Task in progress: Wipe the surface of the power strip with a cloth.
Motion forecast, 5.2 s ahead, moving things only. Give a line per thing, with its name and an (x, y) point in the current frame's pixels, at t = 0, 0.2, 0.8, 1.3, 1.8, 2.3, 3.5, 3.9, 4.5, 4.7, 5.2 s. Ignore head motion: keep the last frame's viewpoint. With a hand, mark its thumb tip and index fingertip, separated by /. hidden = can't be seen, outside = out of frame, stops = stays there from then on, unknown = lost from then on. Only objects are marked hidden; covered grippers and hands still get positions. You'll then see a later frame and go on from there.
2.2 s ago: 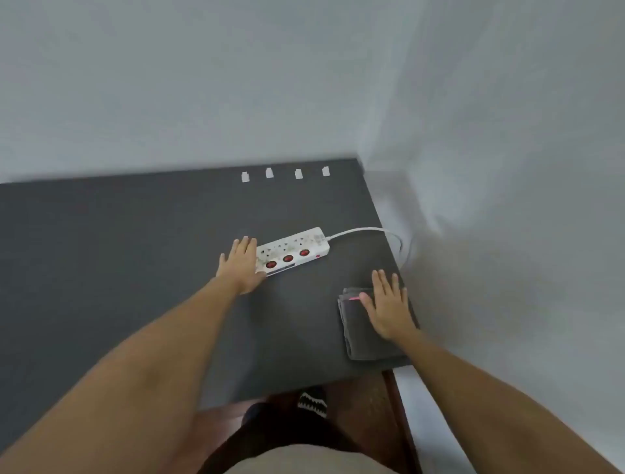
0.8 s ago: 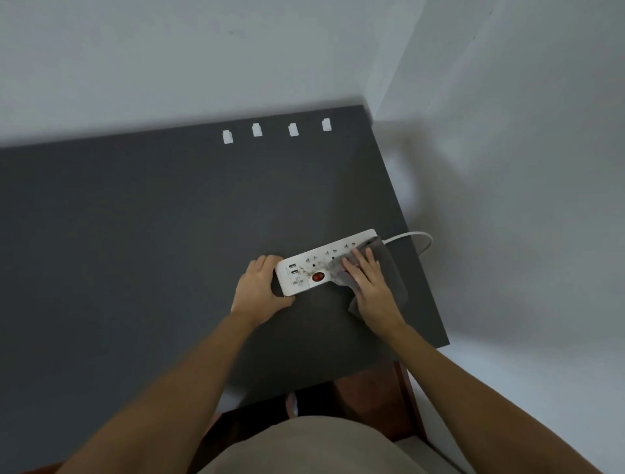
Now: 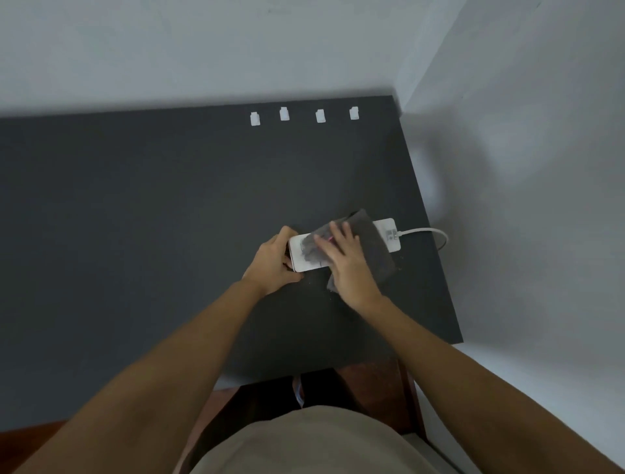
white power strip with red switches: (344, 244) (341, 243) (349, 242) (341, 234) (337, 237) (337, 235) (325, 241) (320, 229) (286, 225) (289, 219) (303, 206)
gray cloth: (353, 249) (355, 264) (411, 257) (351, 241) (387, 228) (342, 241) (388, 220) (410, 241) (433, 232) (434, 227) (435, 184)
white power cable: (429, 230) (425, 230) (437, 232) (418, 216) (431, 217) (423, 213) (435, 225) (418, 221) (395, 216) (397, 204) (410, 190)
left hand: (303, 276)/(297, 248) (297, 279)/(294, 244) (305, 251)/(303, 239) (297, 254)/(292, 245) (292, 238)/(287, 231) (289, 233)/(297, 232) (271, 244)/(282, 249) (276, 221)/(282, 229) (234, 217)/(242, 220) (243, 236)/(244, 215) (261, 250)/(246, 197)
right hand: (333, 260)/(320, 233) (352, 280)/(337, 261) (394, 256)/(402, 231) (337, 266)/(331, 229) (376, 227)/(382, 204) (330, 263)/(318, 237) (391, 193)/(389, 225) (383, 187)/(397, 220) (422, 189)/(417, 223) (415, 183)/(405, 210) (454, 152)/(438, 178)

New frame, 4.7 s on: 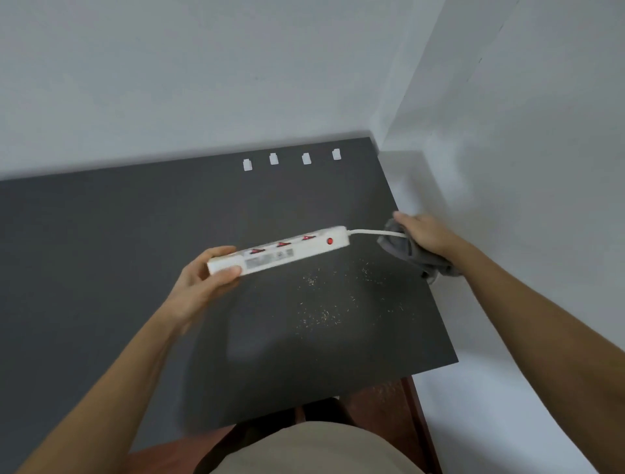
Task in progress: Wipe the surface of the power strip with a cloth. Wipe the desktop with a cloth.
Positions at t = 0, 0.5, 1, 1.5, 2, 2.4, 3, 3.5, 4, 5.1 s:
white power strip with red switches: (279, 252) (290, 239) (301, 219) (300, 219) (273, 191) (242, 189) (241, 194) stops
gray cloth: (414, 251) (411, 212) (318, 225) (345, 212) (386, 217) (354, 198) (340, 187) (328, 205) (260, 357) (427, 258)
white power cable: (379, 233) (389, 219) (390, 209) (391, 215) (365, 201) (324, 184) (328, 188) (354, 190) stops
left hand: (239, 270)/(239, 251) (255, 282)/(240, 235) (283, 255)/(264, 209) (283, 252)/(264, 206) (242, 225)/(228, 179) (215, 220)/(201, 185) (217, 221)/(204, 191) (188, 252)/(168, 233) (176, 305)/(167, 286) (206, 298)/(185, 283)
right hand: (393, 213)/(387, 237) (422, 184)/(412, 207) (301, 243)/(297, 223) (334, 219)/(335, 208) (379, 174)/(374, 197) (319, 167)/(336, 177) (317, 160)/(329, 163) (327, 160)/(320, 166) (235, 388)/(227, 352) (429, 266)/(430, 242)

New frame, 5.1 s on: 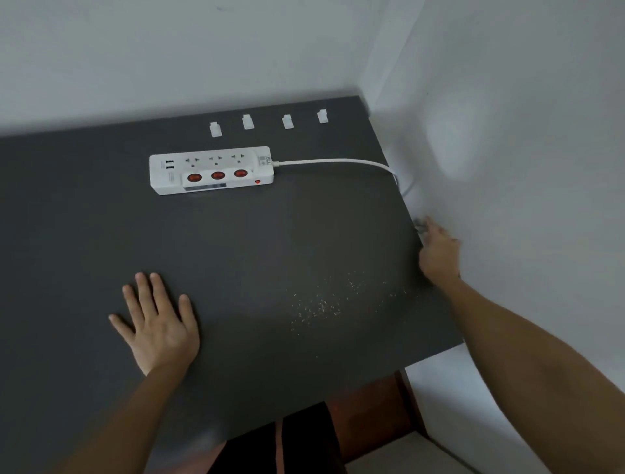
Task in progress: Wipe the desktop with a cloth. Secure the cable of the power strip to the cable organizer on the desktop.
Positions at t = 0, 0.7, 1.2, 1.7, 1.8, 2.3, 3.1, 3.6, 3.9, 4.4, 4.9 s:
white power strip with red switches: (212, 170) (212, 170) (212, 170) (212, 170) (212, 170) (212, 170) (156, 160) (57, 158) (73, 165) stops
gray cloth: (422, 232) (260, 384) (334, 277) (416, 279) (416, 278) (428, 286) stops
white power cable: (344, 160) (344, 160) (344, 160) (344, 160) (344, 160) (344, 160) (302, 161) (240, 142) (275, 127) (278, 126) (241, 131)
left hand: (179, 297)/(150, 280) (175, 299)/(150, 280) (177, 298)/(150, 279) (178, 298)/(151, 280) (178, 298)/(151, 279) (244, 230)/(219, 191) (223, 171)/(237, 146) (194, 136)/(195, 141) (199, 127)/(200, 131) (202, 127)/(203, 131) (219, 125)/(216, 110)
right hand: (430, 243)/(430, 216) (244, 421)/(231, 383) (331, 293)/(336, 266) (414, 293)/(420, 267) (413, 293)/(422, 266) (405, 199)/(413, 173) (340, 150)/(343, 156) (257, 129)/(256, 136) (213, 125)/(211, 119) (216, 116)/(215, 123) (240, 106)/(238, 107)

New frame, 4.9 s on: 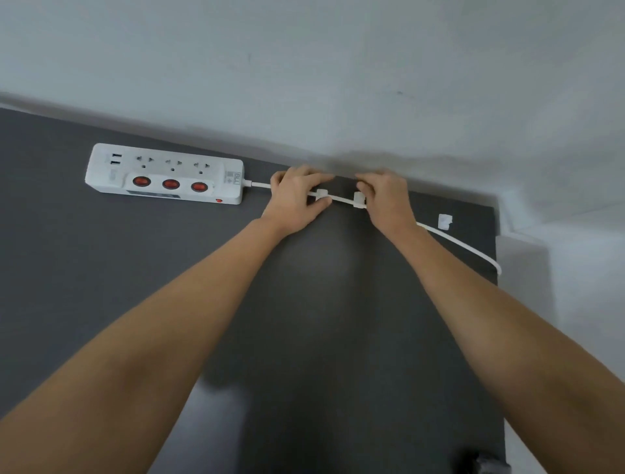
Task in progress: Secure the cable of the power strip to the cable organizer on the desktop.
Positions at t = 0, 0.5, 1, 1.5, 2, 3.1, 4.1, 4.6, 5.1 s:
white power cable: (347, 201) (363, 204) (361, 198) (390, 208) (394, 208) (418, 217) (420, 213) stops
left hand: (330, 197)/(332, 177) (347, 192)/(346, 194) (350, 192)/(348, 194) (394, 211)/(400, 199) (395, 212)/(395, 210) (432, 225)/(433, 209) (416, 235)/(419, 199) (406, 224)/(404, 211) (407, 225)/(406, 208)
right hand: (361, 182)/(356, 179) (359, 191)/(359, 191) (364, 187)/(363, 195) (428, 212)/(423, 203) (407, 207)/(403, 209) (458, 220)/(452, 212) (447, 222)/(445, 217) (444, 232)/(443, 221) (444, 231)/(443, 224)

